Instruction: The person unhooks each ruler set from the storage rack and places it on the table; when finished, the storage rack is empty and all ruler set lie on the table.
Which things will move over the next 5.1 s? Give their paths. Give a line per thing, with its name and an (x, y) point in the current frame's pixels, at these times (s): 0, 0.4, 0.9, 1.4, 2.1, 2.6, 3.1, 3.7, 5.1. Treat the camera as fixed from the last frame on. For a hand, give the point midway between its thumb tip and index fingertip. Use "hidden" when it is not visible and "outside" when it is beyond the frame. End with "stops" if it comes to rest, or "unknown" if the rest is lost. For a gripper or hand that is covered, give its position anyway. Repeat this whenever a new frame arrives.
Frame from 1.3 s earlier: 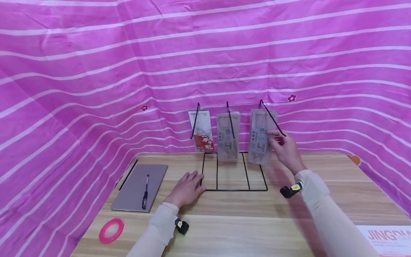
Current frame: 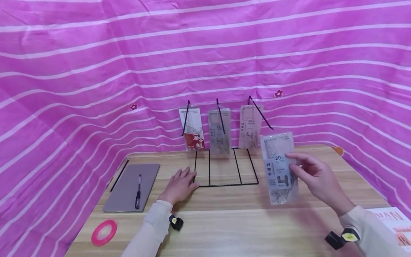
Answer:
grey-blue ruler set packet: (279, 168) (315, 163) (330, 167) stops
pink ruler set packet: (250, 127) (250, 127) (250, 127) (250, 127) (250, 127) (251, 126) (255, 134) (269, 158) (302, 166)
right hand: (289, 162) (318, 150) (334, 156) unknown

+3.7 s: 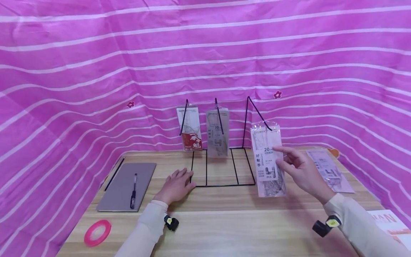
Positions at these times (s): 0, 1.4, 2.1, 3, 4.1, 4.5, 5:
pink ruler set packet: (268, 160) (300, 168) (284, 166) stops
grey ruler set packet: (218, 133) (218, 133) (218, 133) (213, 134) (231, 173) (277, 174) (271, 169)
right hand: (274, 154) (304, 166) (270, 153) (220, 140) (250, 170) (278, 163) (276, 165)

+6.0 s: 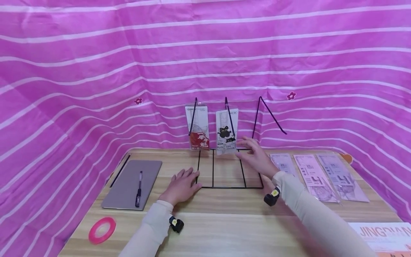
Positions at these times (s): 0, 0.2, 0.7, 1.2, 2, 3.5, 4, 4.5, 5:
black cat ruler set packet: (227, 131) (226, 131) (224, 140) (231, 158) (289, 216) (291, 247) stops
right hand: (234, 149) (231, 142) (229, 139) (237, 156) (292, 199) (269, 185) (226, 151) (202, 137) (202, 134)

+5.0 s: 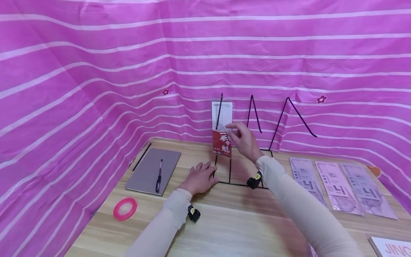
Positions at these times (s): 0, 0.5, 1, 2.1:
red and white ruler set packet: (222, 128) (228, 137) (233, 134) (242, 155)
right hand: (225, 130) (232, 135) (239, 131) (245, 144)

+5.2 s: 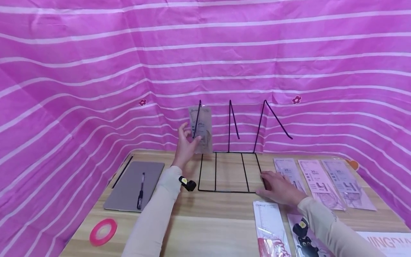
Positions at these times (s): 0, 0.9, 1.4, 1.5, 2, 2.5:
grey ruler set packet: (202, 130) (201, 141) (202, 157) (202, 162) (213, 198) (239, 237)
left hand: (191, 129) (193, 141) (193, 155) (193, 160) (201, 197) (232, 230)

